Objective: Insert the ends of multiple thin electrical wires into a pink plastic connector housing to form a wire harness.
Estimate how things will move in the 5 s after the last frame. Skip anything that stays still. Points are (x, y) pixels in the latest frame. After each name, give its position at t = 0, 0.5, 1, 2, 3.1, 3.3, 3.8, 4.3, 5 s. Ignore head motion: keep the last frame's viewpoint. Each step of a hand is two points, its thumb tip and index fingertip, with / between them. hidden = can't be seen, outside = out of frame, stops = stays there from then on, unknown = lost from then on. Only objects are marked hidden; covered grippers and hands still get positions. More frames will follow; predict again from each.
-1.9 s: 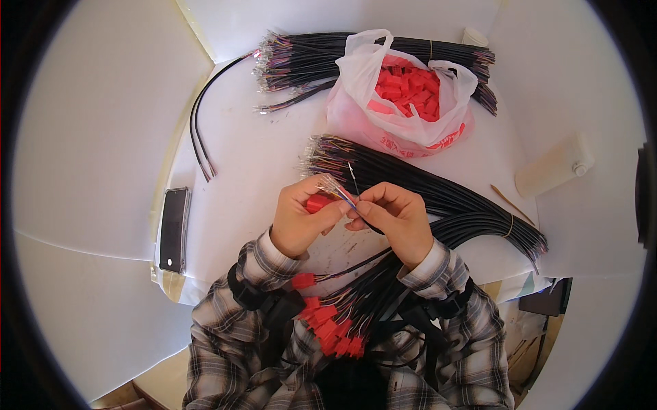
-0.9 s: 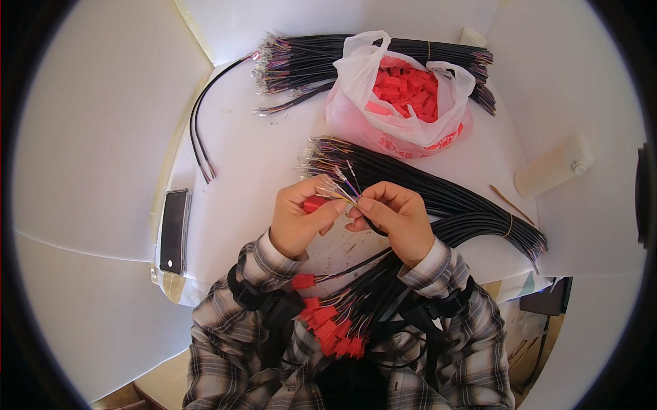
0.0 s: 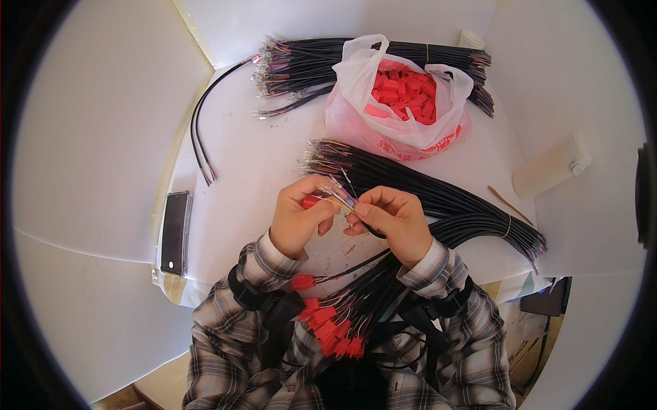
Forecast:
pink plastic connector housing: (310, 203) (310, 203) (310, 204) (314, 209) (317, 214) (315, 209) (316, 212) (314, 209) (325, 219)
black cable with thin colored wires: (358, 211) (357, 210) (356, 210) (358, 209) (364, 212) (362, 207) (364, 201) (360, 199) (380, 198)
left hand: (335, 202)/(338, 196) (337, 204)/(335, 200) (337, 201)/(336, 196) (342, 205)/(345, 204) (345, 211)/(349, 203) (342, 205)/(350, 185) (344, 205)/(356, 190) (337, 191)/(347, 185) (315, 180)/(358, 179)

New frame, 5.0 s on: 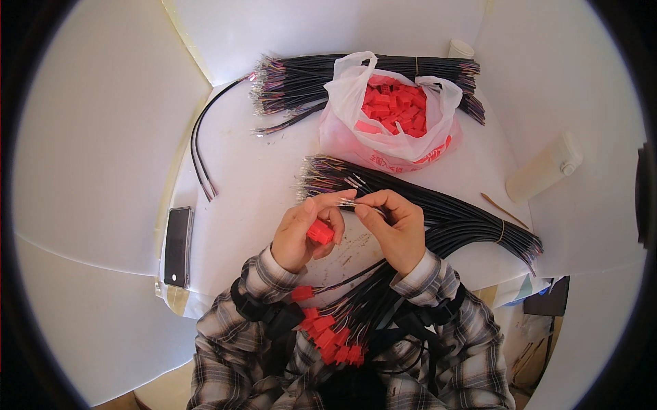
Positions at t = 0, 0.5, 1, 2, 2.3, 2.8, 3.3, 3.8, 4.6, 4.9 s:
pink plastic connector housing: (320, 232) (305, 218) (299, 217) (297, 218) (303, 218) (313, 216) (308, 218) (303, 216) (323, 205) (329, 207)
black cable with thin colored wires: (373, 210) (367, 218) (365, 214) (368, 216) (372, 214) (376, 207) (372, 214) (371, 212) (388, 206) (388, 207)
left hand: (309, 195)/(351, 192) (330, 210)/(334, 206) (324, 203)/(333, 206) (324, 206)/(331, 205) (326, 208)/(333, 209) (305, 198)/(327, 192) (332, 213)/(333, 207) (329, 206)/(328, 208) (329, 215)/(326, 186) (333, 219)/(329, 185)
right hand: (360, 209)/(359, 204) (350, 221)/(347, 211) (362, 218)/(349, 204) (369, 207)/(353, 197) (374, 207)/(358, 202) (359, 209)/(361, 203) (353, 216)/(354, 212) (354, 216)/(352, 211) (367, 211)/(372, 206) (368, 214)/(373, 209)

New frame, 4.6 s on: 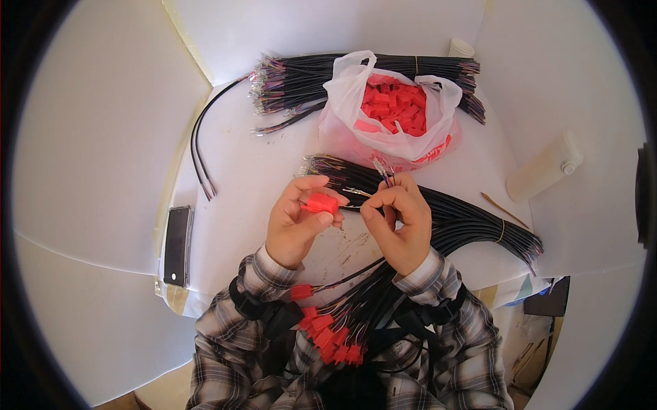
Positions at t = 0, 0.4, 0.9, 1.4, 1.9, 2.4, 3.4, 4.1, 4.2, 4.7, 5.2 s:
pink plastic connector housing: (322, 204) (329, 206) (325, 203) (326, 206) (325, 204) (324, 204) (317, 207) (314, 211) (313, 212) (304, 213) (305, 214)
black cable with thin colored wires: (387, 205) (387, 206) (385, 207) (384, 207) (383, 207) (382, 207) (379, 208) (362, 211) (361, 211) stops
left hand: (328, 214)/(325, 185) (333, 219)/(329, 185) (324, 212)/(324, 192) (326, 216)/(326, 195) (323, 211)/(323, 194) (319, 206)/(323, 192) (304, 200)/(314, 194) (324, 214)/(332, 200) (328, 215)/(332, 203) (324, 210)/(326, 207) (327, 212)/(329, 208)

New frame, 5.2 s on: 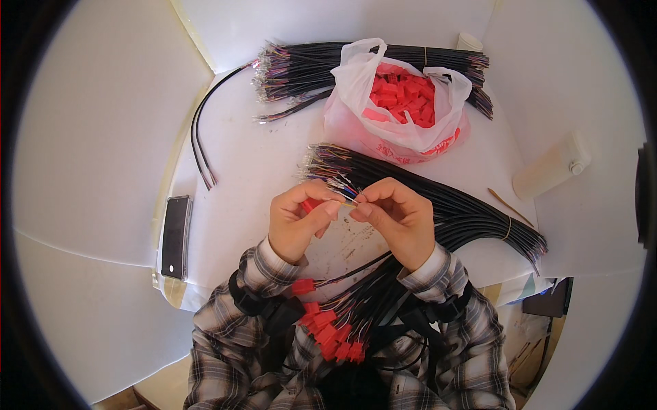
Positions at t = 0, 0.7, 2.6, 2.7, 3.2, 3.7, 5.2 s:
black cable with thin colored wires: (362, 202) (361, 204) (364, 209) (366, 209) (369, 215) (369, 217) (358, 207)
left hand: (332, 203)/(334, 200) (331, 199)/(332, 195) (334, 205)/(340, 201) (335, 205)/(341, 201) (337, 207)/(344, 199) (342, 212)/(347, 206) (339, 207)/(337, 198)
right hand: (362, 208)/(363, 197) (358, 215)/(360, 207) (364, 213)/(379, 192) (366, 211)/(383, 190) (372, 202)/(393, 188) (369, 203)/(378, 199) (360, 214)/(357, 204)

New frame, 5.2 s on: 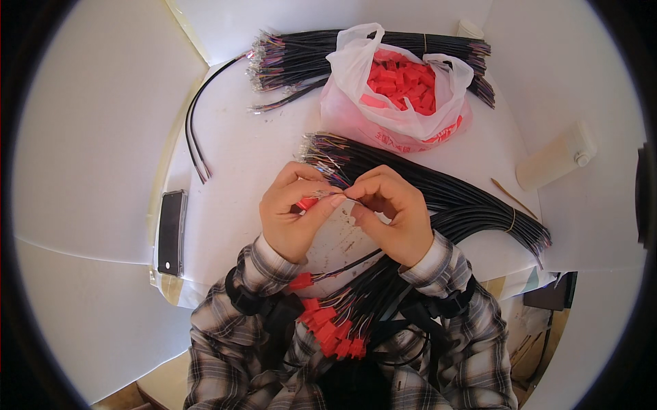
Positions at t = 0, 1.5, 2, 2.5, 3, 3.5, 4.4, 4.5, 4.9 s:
pink plastic connector housing: (306, 203) (310, 197) (309, 204) (313, 217) (311, 205) (361, 260) (384, 245) (386, 248) (323, 222)
black cable with thin colored wires: (357, 198) (361, 205) (374, 204) (373, 193) (363, 201) (360, 161) (363, 153) (364, 173) (392, 179)
left hand: (337, 199)/(335, 189) (335, 201)/(338, 197) (340, 208)/(342, 202) (326, 189)/(337, 189) (340, 206)/(332, 201) (390, 274)/(399, 262) (415, 265)/(394, 251) (415, 266)/(400, 251) (347, 199)/(346, 206)
right hand: (359, 205)/(356, 195) (360, 213)/(361, 209) (377, 186)/(382, 181) (364, 201)/(362, 187) (355, 206)/(355, 208) (349, 158)/(353, 161) (353, 146)/(353, 150) (352, 148)/(348, 156) (384, 163)/(380, 168)

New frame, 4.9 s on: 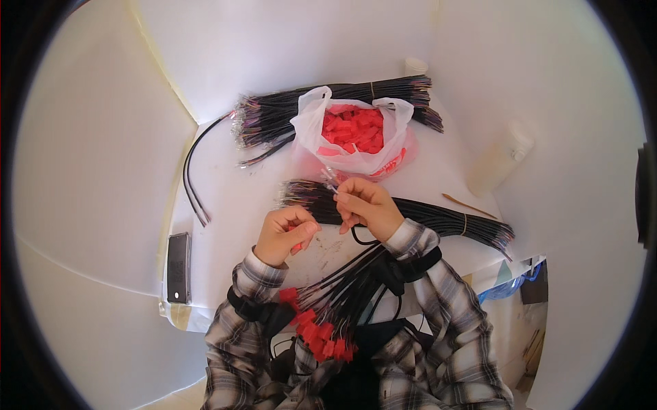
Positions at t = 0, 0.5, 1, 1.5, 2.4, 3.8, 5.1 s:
pink plastic connector housing: (299, 245) (297, 232) (298, 232) (296, 229) (291, 232) (309, 214) (308, 216)
black cable with thin colored wires: (347, 207) (348, 211) (345, 225) (336, 224) (348, 218) (358, 210) (354, 214)
left hand: (314, 226)/(315, 231) (314, 222)/(317, 223) (318, 228)/(318, 224) (312, 223)/(314, 222) (312, 223)/(317, 220) (308, 219)/(310, 203) (307, 219)/(299, 211)
right hand: (339, 196)/(337, 200) (340, 214)/(343, 214) (335, 226)/(341, 227) (333, 228)/(331, 227) (334, 222)/(336, 218) (343, 218)/(348, 210) (335, 223)/(339, 213)

